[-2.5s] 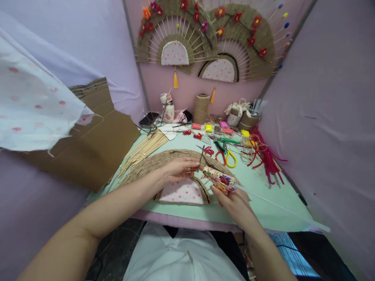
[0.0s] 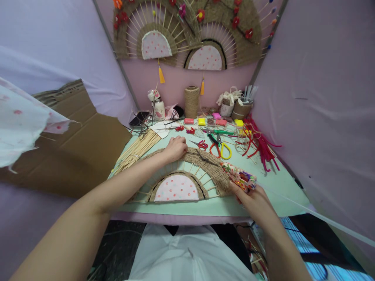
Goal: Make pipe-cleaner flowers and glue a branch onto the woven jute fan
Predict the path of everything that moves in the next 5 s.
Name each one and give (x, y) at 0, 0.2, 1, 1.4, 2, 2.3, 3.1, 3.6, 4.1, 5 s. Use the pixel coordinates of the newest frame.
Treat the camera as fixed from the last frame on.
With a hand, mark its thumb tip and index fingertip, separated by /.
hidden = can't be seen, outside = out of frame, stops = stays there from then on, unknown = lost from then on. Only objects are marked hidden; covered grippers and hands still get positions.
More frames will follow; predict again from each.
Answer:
small dark twig: (191, 153) (191, 153) (177, 145) (194, 152) (194, 154) (193, 152) (195, 153) (172, 133) (168, 147) (171, 145)
left hand: (186, 151)/(186, 153) (186, 151)/(186, 153) (175, 144)/(180, 144) (188, 157)/(192, 157) (187, 153)/(191, 152) (188, 150)/(189, 153) (190, 152)/(190, 154) (172, 135)/(176, 136) (165, 147)/(166, 146) (168, 144)/(170, 144)
right hand: (231, 183)/(227, 182) (231, 182)/(227, 183) (231, 183)/(227, 181) (231, 184)/(228, 183) (230, 184)/(228, 184) (231, 184)/(228, 183) (230, 184)/(228, 186) (231, 185)/(233, 196) (234, 185)/(243, 203) (232, 186)/(242, 203)

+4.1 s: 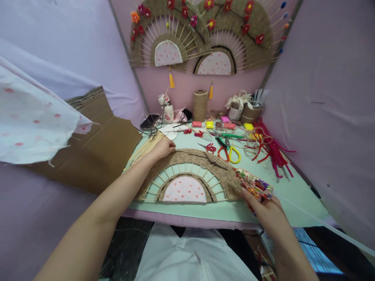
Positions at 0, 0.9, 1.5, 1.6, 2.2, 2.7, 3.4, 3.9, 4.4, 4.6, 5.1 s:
small dark twig: (176, 149) (180, 147) (196, 149) (196, 149) (198, 150) (196, 150) (200, 155) (200, 155) (195, 148) (198, 151) (198, 152)
left hand: (174, 148)/(175, 148) (177, 146)/(179, 146) (191, 147)/(198, 145) (192, 148)/(198, 146) (193, 150)/(198, 148) (191, 148)/(196, 146) (198, 152)/(200, 154) (197, 151)/(200, 154) (192, 145)/(195, 147) (194, 148)/(197, 149) (196, 150)/(198, 152)
right hand: (243, 189)/(253, 208) (241, 190)/(252, 208) (243, 190)/(251, 206) (244, 191)/(249, 205) (243, 191)/(240, 193) (242, 192)/(239, 193) (242, 192)/(239, 194) (241, 192)/(239, 194) (241, 192)/(238, 194) (241, 192)/(238, 194) (241, 191)/(238, 191)

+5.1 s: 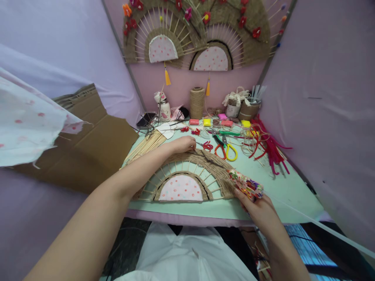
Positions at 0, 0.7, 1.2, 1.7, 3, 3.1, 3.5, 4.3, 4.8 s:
floral-patterned hot glue gun: (246, 184) (245, 185) (245, 185) (245, 185) (246, 182) (242, 179) (224, 178) (217, 185) (231, 184)
small dark twig: (195, 151) (193, 151) (194, 152) (195, 152) (190, 140) (192, 146) (197, 159) (179, 151) (194, 154)
left hand: (192, 148)/(194, 150) (189, 146)/(191, 149) (191, 150)/(193, 151) (192, 150)/(193, 152) (191, 143)/(189, 143) (193, 149)/(191, 149) (199, 163)/(196, 162) (182, 155)/(181, 156) (189, 156)/(194, 153)
right hand: (237, 189)/(234, 189) (236, 191)/(233, 188) (236, 191)/(233, 189) (236, 191)/(233, 188) (235, 188)/(231, 182) (231, 186)/(227, 178) (214, 185)/(212, 174) (209, 192)/(207, 183) (223, 190)/(219, 181)

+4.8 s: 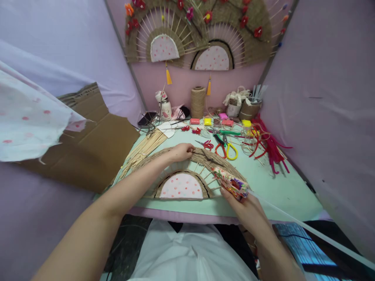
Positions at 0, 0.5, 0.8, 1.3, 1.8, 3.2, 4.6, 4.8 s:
left hand: (190, 154)/(194, 152) (185, 153)/(187, 153) (191, 158)/(191, 158) (188, 152)/(188, 154) (188, 154)/(189, 156) (185, 154)/(184, 156) (184, 155)/(184, 157) (185, 149)/(185, 150)

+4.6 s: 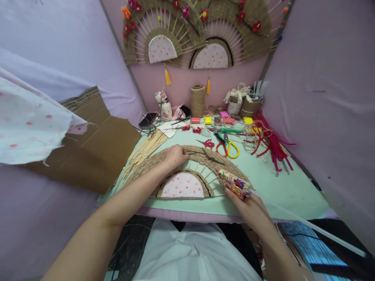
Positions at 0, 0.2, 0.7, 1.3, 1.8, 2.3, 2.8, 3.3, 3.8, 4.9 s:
small dark twig: (191, 155) (190, 150) (192, 147) (192, 141) (197, 147) (194, 145) (192, 146) (192, 148) (190, 149) (185, 146)
left hand: (185, 155)/(184, 157) (186, 148)/(185, 149) (191, 146)/(189, 147) (188, 141)/(188, 143) (191, 144)/(191, 146) (189, 144)/(190, 145) (192, 143)/(192, 144) (192, 144)/(187, 147) (190, 144)/(188, 145) (184, 140)/(183, 143)

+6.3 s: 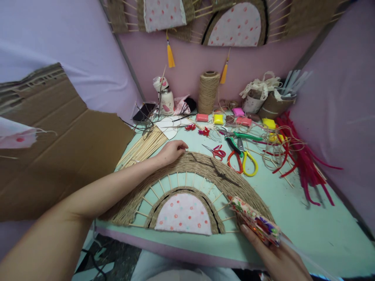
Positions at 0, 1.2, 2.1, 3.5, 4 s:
floral-patterned hot glue gun: (255, 220) (257, 224) (238, 208) hidden hidden
small dark twig: (191, 155) (191, 147) (207, 184) (209, 195) (208, 195)
left hand: (185, 151)/(188, 150) (189, 149)/(190, 149) (209, 195)/(204, 188) (212, 207)/(206, 198) (210, 209)/(205, 200)
right hand: (245, 227)/(241, 215) (246, 231)/(241, 217) (228, 224)/(219, 205) unknown

